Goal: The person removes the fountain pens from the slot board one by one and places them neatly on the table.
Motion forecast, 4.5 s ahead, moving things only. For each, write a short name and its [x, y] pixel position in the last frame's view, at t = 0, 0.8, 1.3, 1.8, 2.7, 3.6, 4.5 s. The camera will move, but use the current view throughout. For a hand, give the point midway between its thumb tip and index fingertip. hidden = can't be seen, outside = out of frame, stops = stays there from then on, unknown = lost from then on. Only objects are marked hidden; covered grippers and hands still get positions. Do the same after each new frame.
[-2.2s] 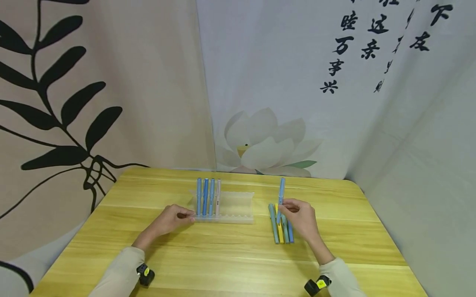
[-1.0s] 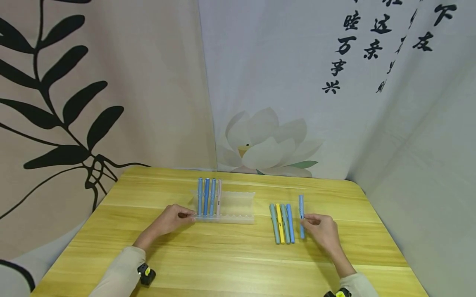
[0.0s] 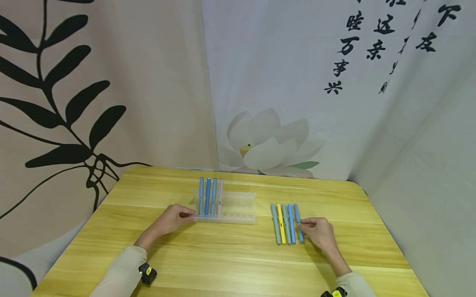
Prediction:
pale pink fountain pen: [221, 199] [221, 199] [221, 199] [221, 199] [221, 199] [220, 198] [231, 193]
right hand: [294, 224] [287, 209] [262, 205] [239, 203] [216, 204] [215, 205] [226, 198]

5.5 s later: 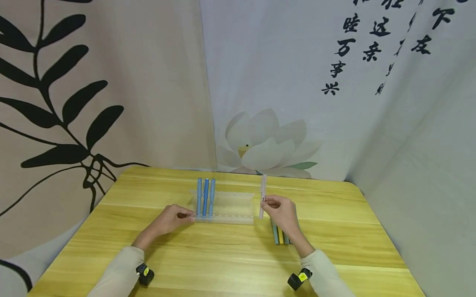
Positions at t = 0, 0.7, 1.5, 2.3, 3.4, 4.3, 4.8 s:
pale pink fountain pen: [263, 196] [283, 204] [300, 212] [303, 219] [297, 223] stops
right hand: [257, 201] [278, 208] [295, 214] [299, 222] [299, 220] [252, 201] [228, 201]

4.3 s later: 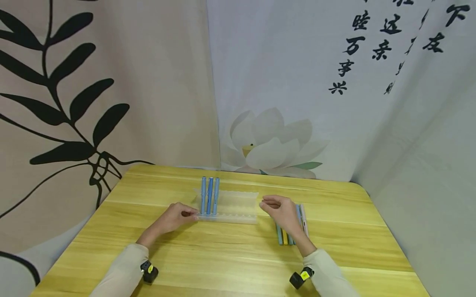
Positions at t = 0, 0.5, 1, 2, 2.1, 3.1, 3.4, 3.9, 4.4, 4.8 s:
light blue fountain pen: [216, 196] [216, 196] [216, 196] [216, 197] [217, 194] [238, 190] [251, 192] [273, 195] [290, 199] [304, 204]
right hand: [257, 201] [232, 201] [217, 201] [211, 201] [211, 199] [233, 194] [246, 195] [268, 197] [286, 202] [299, 206]

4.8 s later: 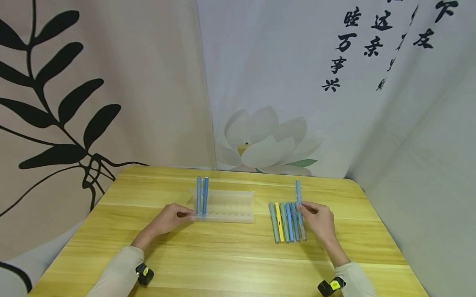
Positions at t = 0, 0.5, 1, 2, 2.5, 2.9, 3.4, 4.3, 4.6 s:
light blue fountain pen: [299, 202] [309, 212] [311, 219] [308, 225] stops
right hand: [295, 203] [304, 212] [306, 219] [306, 216] [283, 205] [260, 201] [232, 200] [204, 202] [200, 202]

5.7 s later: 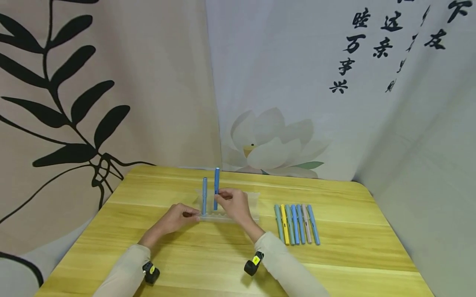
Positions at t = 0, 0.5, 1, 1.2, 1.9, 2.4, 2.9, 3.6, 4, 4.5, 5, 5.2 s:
darker blue fountain pen: [216, 189] [230, 190] [248, 191] [254, 192] [284, 195] [302, 197] [317, 206] [325, 219] [324, 223] [323, 224] stops
right hand: [210, 194] [225, 195] [241, 196] [249, 196] [278, 199] [297, 201] [312, 208] [320, 222] [319, 225] [317, 226] [314, 216] [306, 211]

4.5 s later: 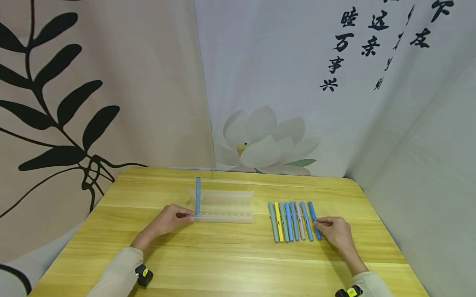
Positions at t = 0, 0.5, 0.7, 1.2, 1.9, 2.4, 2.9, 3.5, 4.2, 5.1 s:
light blue fountain pen: [198, 196] [198, 196] [198, 196] [198, 196] [198, 196] [198, 196] [198, 196] [198, 196] [199, 195] [214, 187]
right hand: [311, 223] [308, 213] [300, 209] [273, 201] [234, 200] [209, 203] [200, 202] [194, 201] [194, 199] [210, 190]

